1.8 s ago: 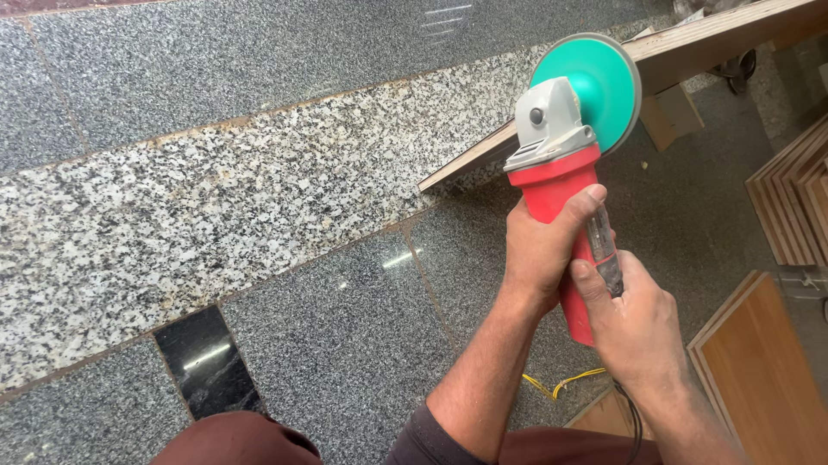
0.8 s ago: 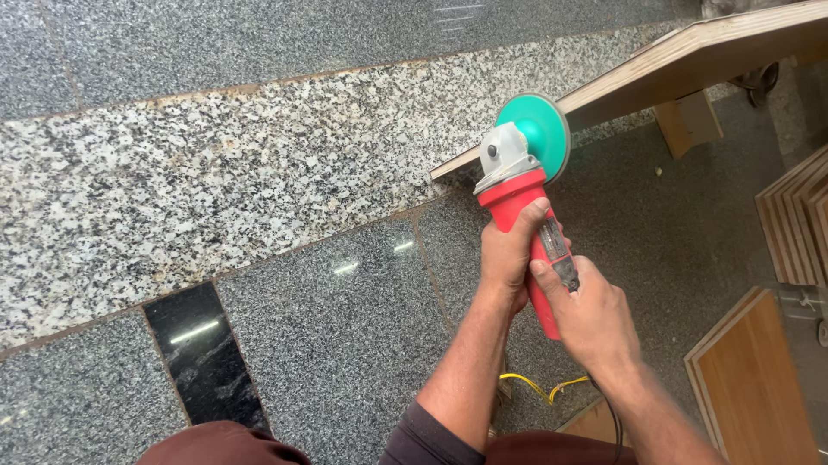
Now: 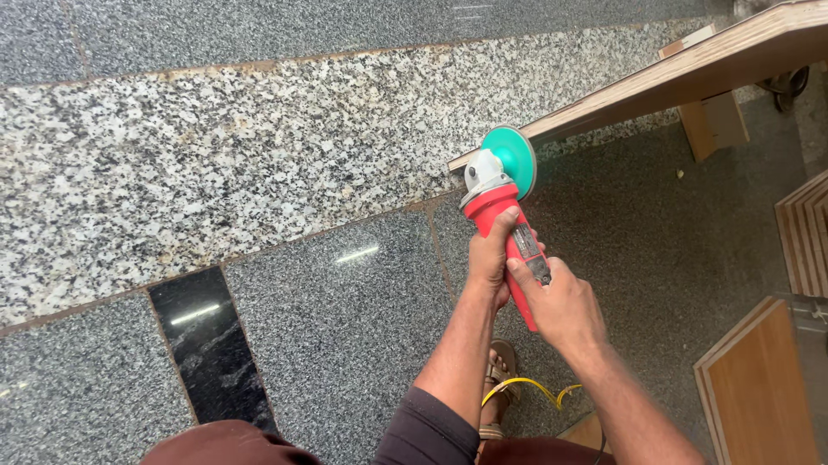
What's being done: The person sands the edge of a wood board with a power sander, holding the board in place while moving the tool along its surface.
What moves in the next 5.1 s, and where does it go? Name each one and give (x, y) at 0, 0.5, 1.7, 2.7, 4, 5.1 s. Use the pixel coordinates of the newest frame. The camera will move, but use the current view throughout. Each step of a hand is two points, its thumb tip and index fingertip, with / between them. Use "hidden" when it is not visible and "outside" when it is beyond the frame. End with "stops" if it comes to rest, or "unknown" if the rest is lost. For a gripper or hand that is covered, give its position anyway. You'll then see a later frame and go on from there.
red power sander with green disc: (495, 205) (507, 200) (528, 199) (666, 162) (592, 168) (542, 173)
left hand: (513, 211)/(522, 225) (525, 210)/(530, 222) (550, 211)/(553, 220) (707, 205)/(678, 191) (629, 191)/(618, 188) (569, 186)/(567, 192)
right hand: (513, 262)/(537, 275) (520, 262)/(539, 279) (541, 270)/(563, 288) (655, 281)/(662, 291) (601, 264)/(615, 275) (557, 248)/(575, 267)

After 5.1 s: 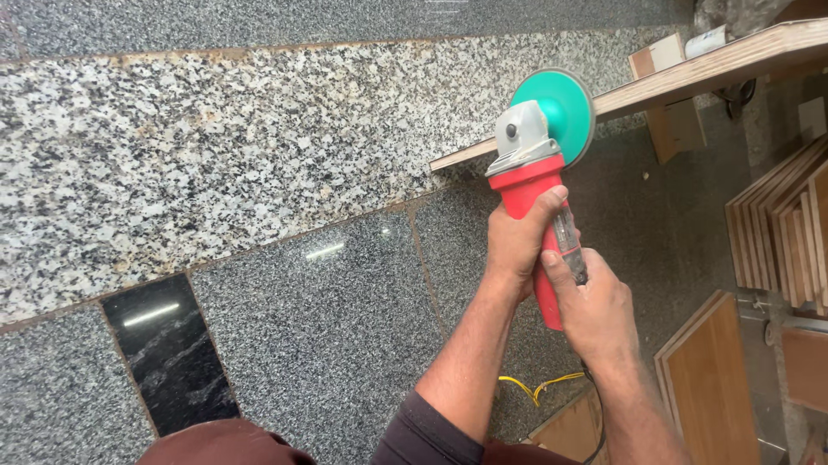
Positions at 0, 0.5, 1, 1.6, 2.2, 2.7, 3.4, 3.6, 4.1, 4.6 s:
red power sander with green disc: (532, 177) (492, 191) (465, 199) (466, 199) (470, 203) (500, 201) (522, 200) (542, 194) (612, 186) (651, 171)
left hand: (560, 192)/(556, 197) (514, 201)/(518, 213) (481, 204)/(493, 217) (479, 206)/(489, 218) (484, 211)/(493, 223) (519, 213)/(522, 223) (543, 213)/(544, 222) (568, 212)/(562, 217) (648, 218)/(621, 202) (693, 213)/(657, 189)
right hand: (547, 253)/(562, 271) (511, 256)/(530, 270) (483, 251)/(507, 266) (479, 255)/(501, 269) (482, 262)/(504, 277) (509, 268)/(530, 281) (532, 270)/(551, 285) (552, 272)/(566, 289) (616, 287)/(623, 299) (656, 279)/(652, 288)

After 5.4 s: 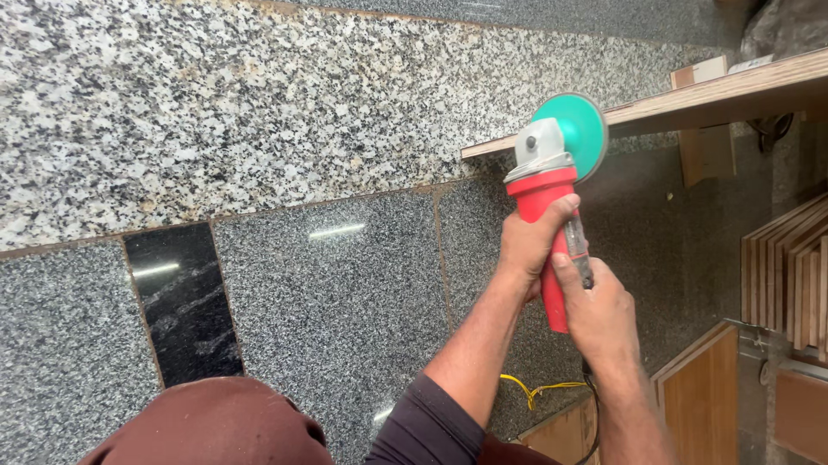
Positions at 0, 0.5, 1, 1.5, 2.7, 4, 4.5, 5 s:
red power sander with green disc: (547, 189) (504, 196) (493, 195) (498, 194) (604, 189) (585, 188) (528, 194) (495, 196)
left hand: (572, 199)/(568, 210) (521, 199)/(525, 214) (507, 198)/(513, 214) (514, 199)/(520, 215) (635, 213)/(620, 210) (614, 209)/(599, 208) (551, 205)/(551, 215) (511, 202)/(516, 215)
right hand: (558, 256)/(569, 277) (516, 250)/(531, 275) (501, 247)/(519, 269) (506, 249)/(523, 271) (606, 277)/(609, 293) (593, 270)/(595, 285) (541, 258)/(553, 274) (508, 249)/(523, 272)

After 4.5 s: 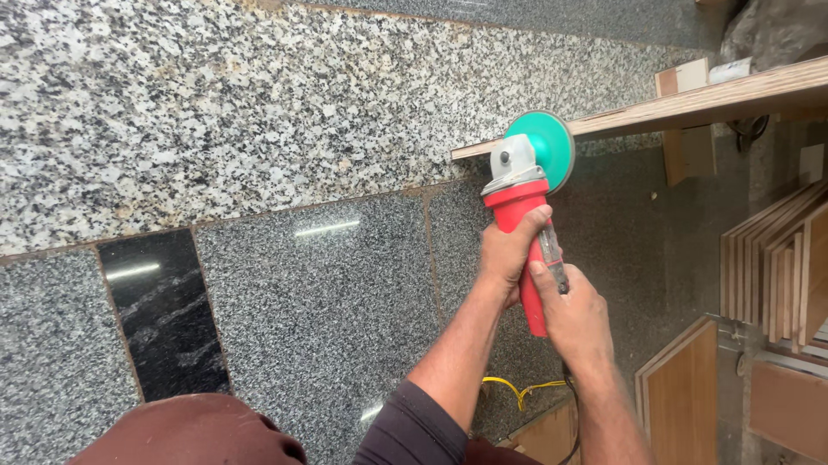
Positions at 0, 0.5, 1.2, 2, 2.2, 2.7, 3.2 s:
red power sander with green disc: (521, 199) (488, 200) (484, 208) (615, 239) (560, 244) (475, 213) (701, 193)
left hand: (545, 211)/(544, 220) (504, 207)/(509, 219) (499, 214)/(505, 228) (641, 281)/(617, 253) (589, 269)/(573, 253) (504, 236)/(500, 236) outside/(720, 205)
right hand: (534, 263)/(546, 279) (502, 254)/(516, 276) (497, 262)/(513, 283) (608, 328)/(611, 329) (571, 326)/(576, 328) (493, 292)/(506, 289) outside/(726, 310)

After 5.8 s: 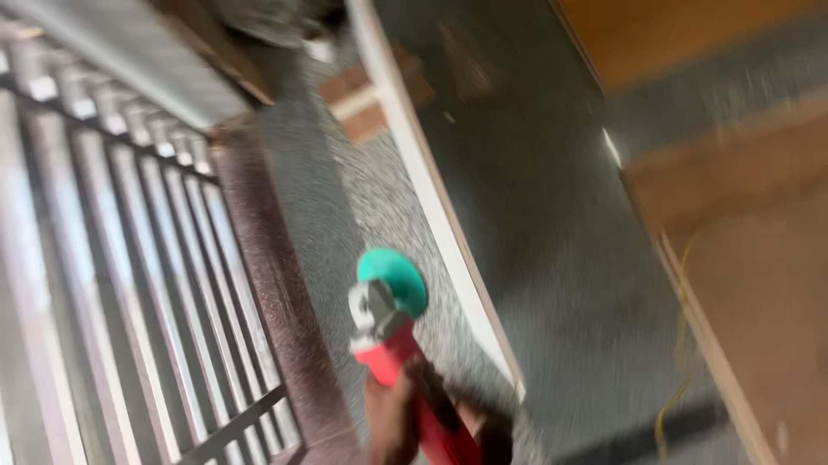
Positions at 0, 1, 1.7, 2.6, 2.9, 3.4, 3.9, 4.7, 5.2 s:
red power sander with green disc: (391, 346) (467, 425) (456, 445) (442, 356) (442, 374) (441, 364) (447, 381) (447, 361) (442, 338)
left hand: (411, 365)/(413, 361) (478, 452)/(468, 409) outside/(461, 433) (465, 387)/(458, 358) (468, 404)/(462, 374) (460, 392)/(451, 360) (466, 405)/(455, 372) (459, 378)/(449, 348) (458, 355)/(451, 323)

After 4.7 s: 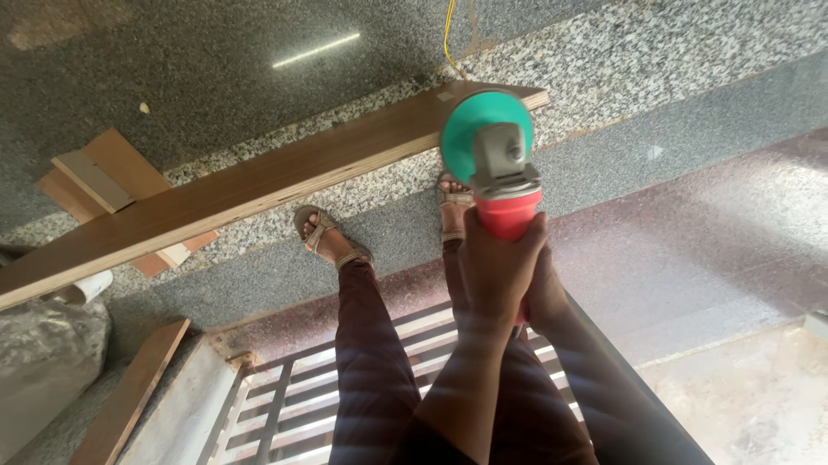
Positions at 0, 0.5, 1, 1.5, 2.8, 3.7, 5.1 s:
red power sander with green disc: (503, 201) (475, 209) (421, 227) (377, 242) (352, 264) (295, 281) (243, 288)
left hand: (536, 222)/(492, 214) (508, 225)/(460, 212) (445, 243)/(410, 238) (405, 256)/(374, 250) (361, 282)/(337, 272) (306, 297)/(281, 285) (279, 303)/(263, 288)
right hand: (544, 240)/(497, 242) (518, 244)/(480, 242) (473, 255)/(448, 252) (426, 268)/(417, 258) (393, 281)/(379, 276) (338, 296)/(330, 286) (434, 254)/(438, 262)

